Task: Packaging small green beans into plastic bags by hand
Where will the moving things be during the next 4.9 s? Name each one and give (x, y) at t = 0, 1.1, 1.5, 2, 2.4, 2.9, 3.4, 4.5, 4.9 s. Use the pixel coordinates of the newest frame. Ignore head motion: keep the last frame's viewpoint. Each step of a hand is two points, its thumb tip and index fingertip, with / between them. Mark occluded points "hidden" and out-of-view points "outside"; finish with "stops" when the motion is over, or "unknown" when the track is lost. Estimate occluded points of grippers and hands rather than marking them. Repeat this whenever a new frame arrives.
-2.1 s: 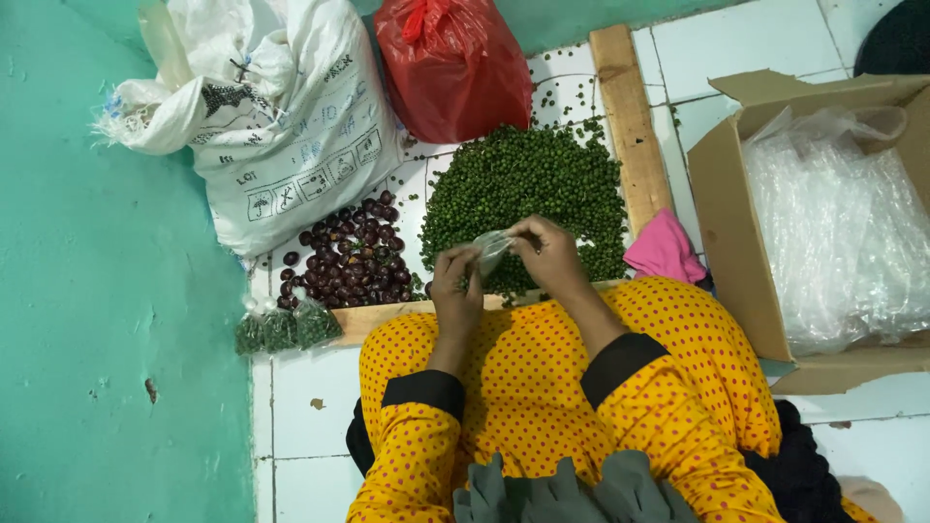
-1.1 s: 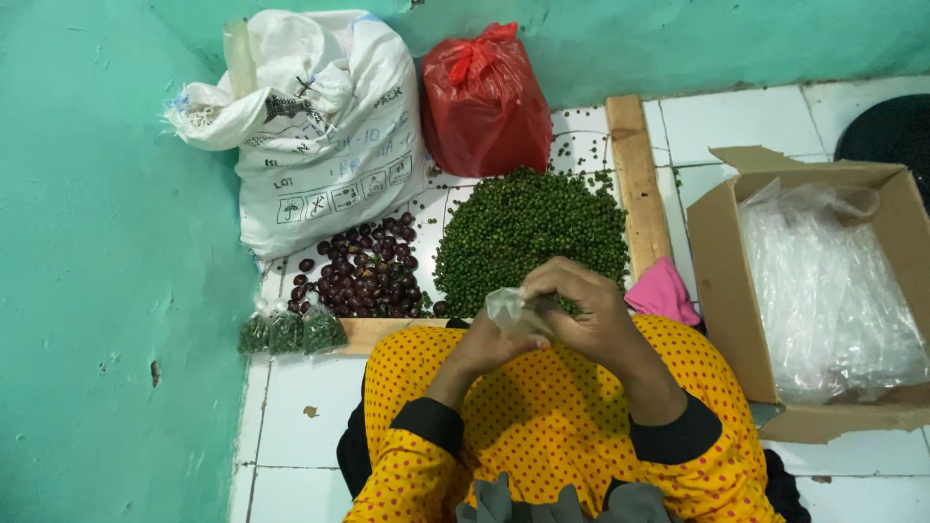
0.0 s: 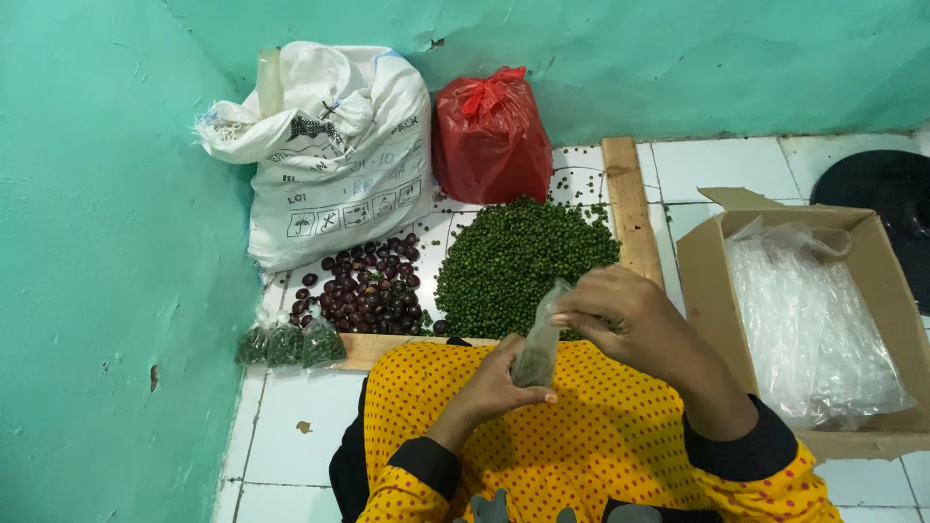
small clear plastic bag of green beans: (538, 349) (548, 341) (551, 363) (533, 328) (544, 346) (523, 355) (512, 364) stops
left hand: (556, 393)/(547, 353) (555, 391)/(549, 340) (561, 399)/(532, 348) (562, 379)/(555, 370) (554, 386)/(544, 366) (556, 380)/(555, 359) (507, 303)/(518, 304) (487, 277)/(497, 269) (510, 290)/(520, 298)
right hand: (555, 312)/(551, 317) (486, 399)/(508, 340) (582, 292)/(557, 311) (497, 364)/(498, 341) (610, 258)/(584, 281) (513, 342)/(499, 359) (506, 360)/(493, 359) (513, 347)/(501, 360) (512, 345)/(493, 345)

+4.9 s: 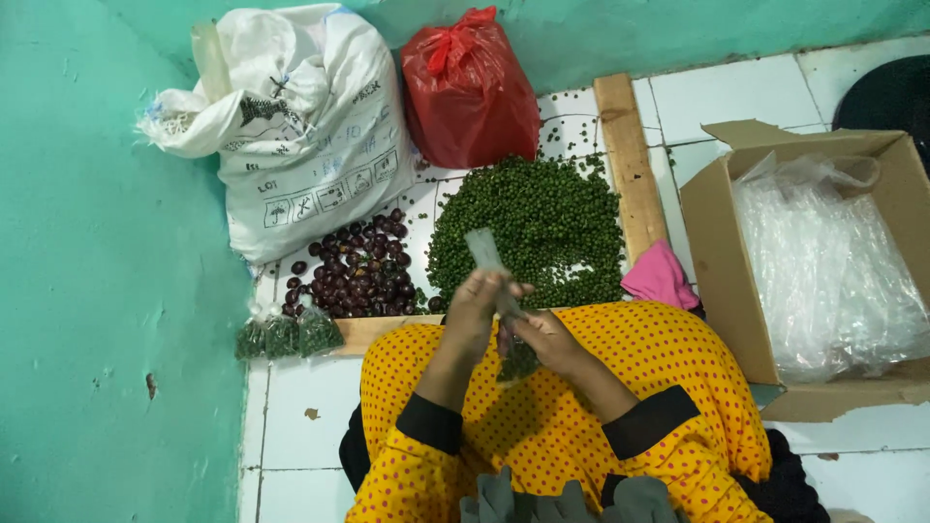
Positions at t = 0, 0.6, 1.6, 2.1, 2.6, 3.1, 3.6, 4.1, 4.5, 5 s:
small clear plastic bag of green beans: (511, 340) (513, 333) (477, 297) (523, 312) (498, 303) (566, 346) (523, 336) (501, 305) (513, 306) (514, 312)
left hand: (497, 269)/(509, 275) (510, 294)/(524, 284) (481, 293)/(496, 303) (524, 330)/(523, 325) (479, 304)/(485, 304) (521, 320)/(527, 314) (500, 318)/(513, 300) (496, 307)/(502, 285) (517, 306)/(513, 297) (520, 316)/(517, 311)
right hand: (507, 322)/(489, 324) (506, 323)/(495, 326) (503, 325)/(506, 300) (544, 297)/(544, 284) (538, 296)/(541, 286) (529, 325)/(534, 310) (515, 298)/(524, 302) (503, 325)/(512, 308) (525, 310)/(524, 308) (525, 309)/(526, 303)

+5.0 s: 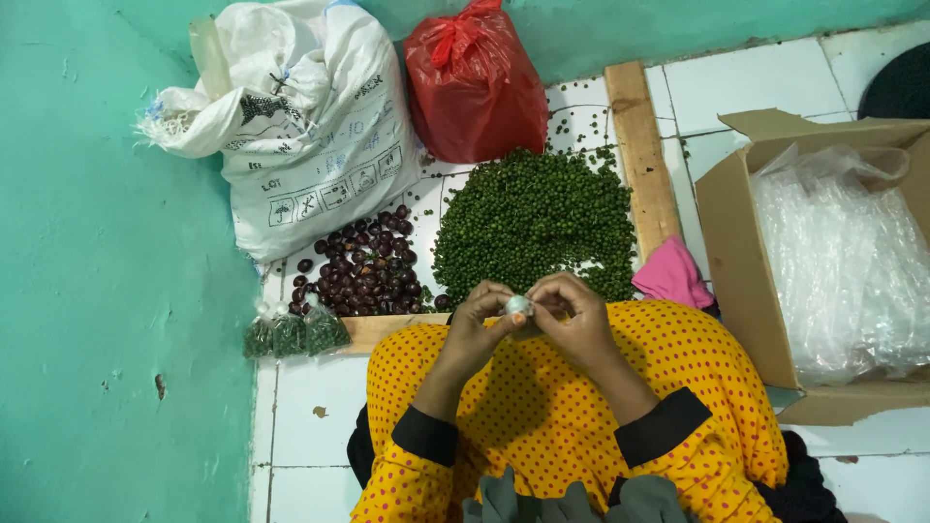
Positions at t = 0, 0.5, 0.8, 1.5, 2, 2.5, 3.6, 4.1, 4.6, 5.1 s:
small clear plastic bag of green beans: (519, 309) (521, 299) (534, 304) (541, 313) (528, 305) (490, 308) (235, 360) (244, 345) (207, 319) (207, 319)
left hand: (526, 314)/(522, 308) (542, 317)/(503, 269) (544, 328)/(531, 298) (545, 332)/(535, 301) (537, 315)/(517, 302) (497, 314)/(491, 297) (264, 367)/(267, 380) (272, 359)/(277, 374) (306, 339)/(311, 339) (455, 281)/(460, 280)
right hand: (531, 307)/(531, 300) (532, 295)/(531, 296) (543, 285)/(542, 287) (561, 274)/(558, 255) (551, 288)/(560, 267) (548, 274)/(555, 259) (266, 351)/(268, 322) (260, 345)/(257, 310) (316, 303)/(305, 288) (519, 262)/(518, 244)

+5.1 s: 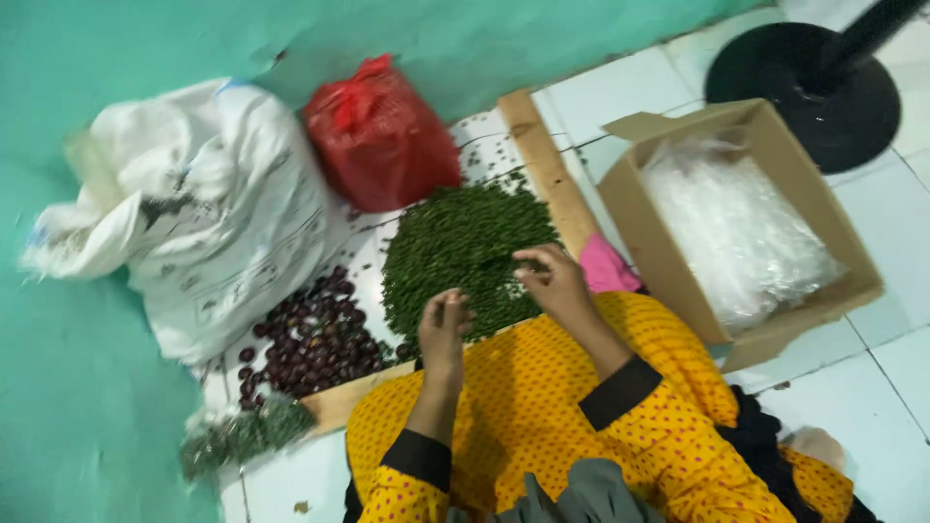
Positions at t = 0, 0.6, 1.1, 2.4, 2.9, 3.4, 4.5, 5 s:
clear plastic bag: hidden hidden (688, 281) (432, 264) (436, 254) (441, 250) (414, 250) (417, 254)
left hand: (454, 294)/(457, 292) (651, 271)/(647, 272) (684, 269)/(671, 254) (401, 245)/(393, 243) (378, 245)/(377, 242) (376, 262)/(376, 260) (434, 283)/(432, 280) (443, 282)/(446, 287)
right hand: (518, 271)/(515, 252) (666, 283)/(678, 269) (707, 267)/(707, 261) (475, 290)/(467, 277) (486, 252)/(492, 231) (496, 247)/(497, 242) (462, 271)/(461, 265) (462, 269)/(462, 262)

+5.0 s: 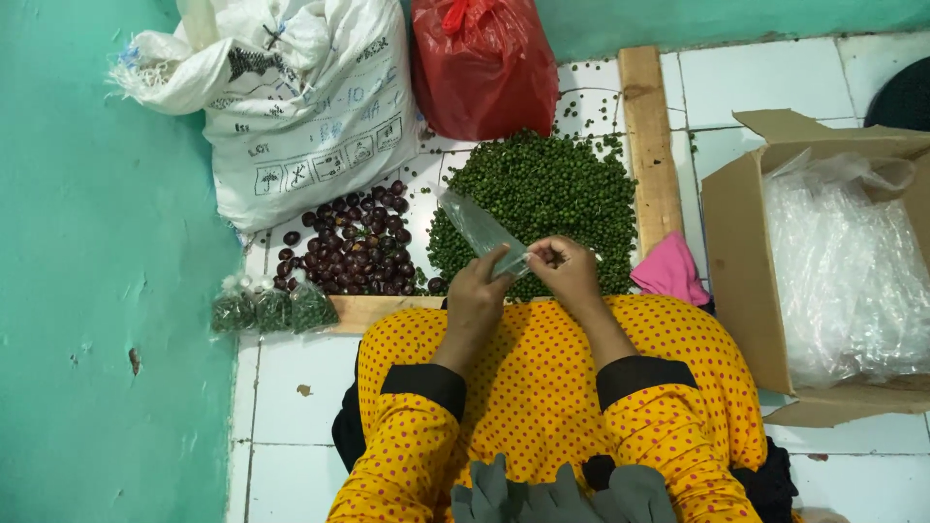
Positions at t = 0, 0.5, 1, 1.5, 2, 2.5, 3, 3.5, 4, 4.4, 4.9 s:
clear plastic bag: (484, 235) (439, 215) (470, 222) (475, 218) (471, 214) (454, 223) (435, 204) (456, 201) (460, 195) (468, 200) (473, 202)
left hand: (510, 269)/(512, 275) (457, 252)/(437, 228) (485, 272)/(488, 261) (502, 261)/(497, 244) (508, 262)/(502, 237) (474, 252)/(455, 230) (465, 222)/(441, 200) (491, 221)/(472, 199) (493, 219)/(478, 194) (497, 224)/(488, 201) (512, 230)/(502, 203)
right hand: (529, 259)/(530, 251) (529, 291)/(528, 270) (544, 270)/(541, 259) (552, 257)/(550, 243) (517, 260)/(502, 236) (524, 237)/(507, 223) (566, 223)/(558, 210) (540, 227)/(539, 219) (544, 226)/(545, 211) (551, 220)/(550, 215) (540, 210)/(542, 201)

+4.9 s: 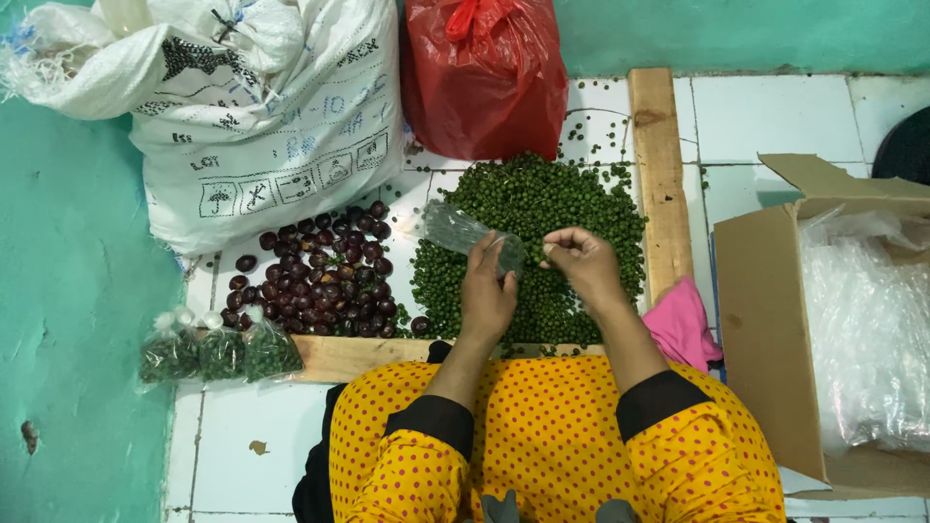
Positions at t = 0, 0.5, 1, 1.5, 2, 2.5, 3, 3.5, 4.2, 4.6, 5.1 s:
clear plastic bag: (468, 237) (438, 231) (439, 246) (462, 255) (443, 240) (455, 253) (457, 253) (430, 237) (457, 253) (455, 247) (453, 247)
left hand: (512, 272)/(501, 240) (465, 249)/(431, 219) (489, 270)/(472, 232) (516, 280)/(509, 243) (472, 257)/(448, 222) (501, 275)/(490, 243) (507, 275)/(498, 244) (448, 250)/(416, 217) (504, 274)/(497, 243) (498, 268)/(487, 232) (488, 263)/(478, 230)
right hand: (543, 249)/(545, 237) (581, 268)/(577, 259) (540, 315)/(542, 296) (550, 281)/(550, 271) (570, 269)/(568, 257) (526, 298)/(530, 281) (541, 278)/(539, 263) (563, 306)/(572, 296) (540, 286)/(544, 279) (550, 256)/(544, 246) (535, 305)/(538, 295)

